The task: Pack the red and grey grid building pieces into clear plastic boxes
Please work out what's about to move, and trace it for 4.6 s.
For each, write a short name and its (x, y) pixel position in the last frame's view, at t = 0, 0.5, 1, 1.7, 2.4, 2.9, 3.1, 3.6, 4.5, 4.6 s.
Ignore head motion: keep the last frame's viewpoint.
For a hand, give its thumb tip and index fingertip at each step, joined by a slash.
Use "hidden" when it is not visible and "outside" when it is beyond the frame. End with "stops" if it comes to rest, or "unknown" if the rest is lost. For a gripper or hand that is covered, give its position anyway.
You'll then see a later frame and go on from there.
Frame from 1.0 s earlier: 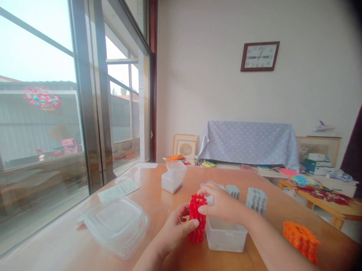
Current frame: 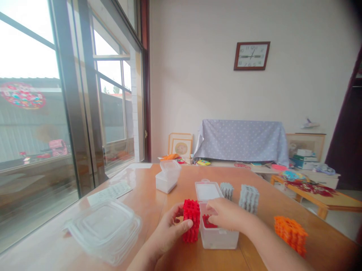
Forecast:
stack of red grid pieces: (191, 221) (191, 221) (193, 220) (194, 219) (199, 224) stops
red grid piece: (191, 203) (191, 203) (191, 203) (191, 203) (191, 203) (191, 203) (191, 203) (192, 205) (220, 212) (219, 210)
left hand: (191, 222)/(192, 209) (192, 223)/(192, 209) (194, 225)/(194, 210) (197, 225)/(197, 210) (193, 213)/(188, 194) (195, 216)/(193, 195) (191, 218)/(192, 195) (192, 217)/(197, 197) (230, 224)/(225, 210) (229, 223)/(224, 208)
right hand: (214, 219)/(213, 218) (210, 214)/(208, 219) (231, 200)/(229, 206) (226, 205)/(224, 209) (233, 207)/(235, 218) (230, 209)/(235, 220) (230, 208)/(235, 220) (230, 207)/(233, 219) stops

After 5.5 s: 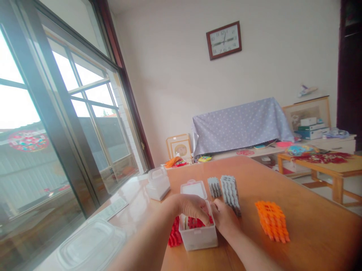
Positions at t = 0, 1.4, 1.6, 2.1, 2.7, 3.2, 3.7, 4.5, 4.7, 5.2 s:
clear plastic box with hinged lid: (199, 232) (199, 232) (199, 232) (199, 232) (196, 229) (202, 242) (206, 255) (208, 261) stops
stack of red grid pieces: (175, 234) (175, 234) (175, 234) (175, 234) (168, 242) (161, 249) (162, 250) (158, 255) stops
red grid piece: (204, 221) (201, 233) stops
red grid piece: hidden (167, 211) (167, 211) (167, 211) (165, 220) (163, 228) (164, 229) (163, 233) stops
left hand: (209, 230)/(204, 224) (203, 209)/(206, 206) (203, 239)/(207, 236) (160, 260)/(156, 227) unknown
right hand: (211, 202)/(214, 214) (212, 202)/(214, 213) (212, 203)/(215, 214) (211, 206)/(210, 211) (203, 217)/(203, 210) (209, 232)/(207, 232) (215, 245)/(211, 240) (216, 226)/(215, 216) (203, 235)/(203, 235) (198, 245)/(204, 252)

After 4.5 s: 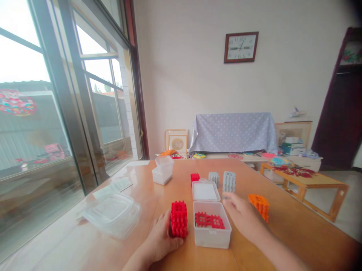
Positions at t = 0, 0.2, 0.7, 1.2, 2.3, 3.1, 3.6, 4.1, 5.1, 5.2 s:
red grid piece: (179, 206) (179, 206) (179, 206) (179, 206) (189, 199) (203, 219) stops
red grid piece: hidden hidden hidden hidden (179, 209) (179, 209) (179, 209) (179, 209) (198, 203) (200, 205)
left hand: (179, 241)/(178, 222) (179, 241)/(179, 222) (182, 240)/(179, 221) (184, 235)/(179, 219) (182, 230)/(180, 216) stops
right hand: (224, 204)/(222, 198) (216, 208)/(213, 210) (210, 215)/(212, 221) (203, 202)/(201, 201) (192, 209)/(186, 197) (206, 217)/(202, 216) (202, 215)/(204, 224) (203, 212)/(203, 219) (200, 211)/(192, 201) unknown

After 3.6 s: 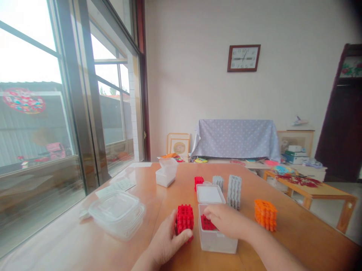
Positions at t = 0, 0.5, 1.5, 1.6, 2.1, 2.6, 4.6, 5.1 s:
stack of red grid pieces: (185, 221) (185, 220) (183, 223) (184, 223) (184, 221) (184, 220) (186, 234) (186, 234)
red grid piece: (185, 210) (185, 210) (204, 205) (207, 207) (218, 219) (218, 222) (224, 226) (224, 226)
left hand: (192, 232)/(185, 224) (191, 232)/(185, 224) (191, 233)/(185, 225) (191, 232)/(185, 226) (191, 232)/(185, 225) (191, 231)/(186, 224) (208, 267)/outside outside
right hand: (209, 217)/(211, 226) (210, 214)/(210, 222) (207, 212)/(199, 202) unknown

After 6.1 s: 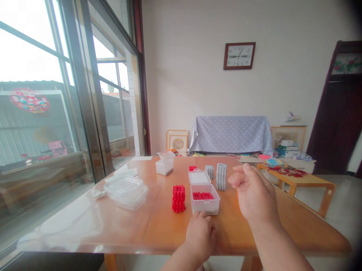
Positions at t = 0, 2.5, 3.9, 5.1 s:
red grid piece: (179, 189) (179, 189) (177, 189) (198, 192)
left hand: (211, 230)/(213, 233) (221, 205)/(230, 205) (180, 197)/(177, 189) (179, 195)/(177, 189)
right hand: (247, 166)/(237, 170) (237, 162)/(219, 166) (179, 197)/(178, 190) (202, 196)/(199, 191)

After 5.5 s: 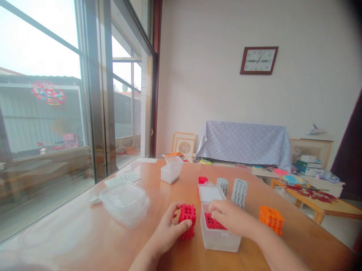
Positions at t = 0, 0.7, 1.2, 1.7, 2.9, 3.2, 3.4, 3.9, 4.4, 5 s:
stack of red grid pieces: (187, 222) (187, 222) (185, 223) (181, 225) (182, 225) (184, 224) (185, 223) (187, 222) (189, 221) (200, 225)
red grid piece: (188, 209) (188, 209) (188, 209) (188, 209) (212, 205) (222, 215) (222, 216) (224, 219) stops
right hand: (216, 214)/(213, 219) (214, 203)/(211, 207) (209, 197)/(206, 195) (202, 201)/(201, 196) (218, 212)/(207, 202) (231, 222)/(220, 213) (233, 221)/(222, 214) (230, 213)/(224, 214) (233, 204)/(230, 204) (238, 222)/(234, 212)

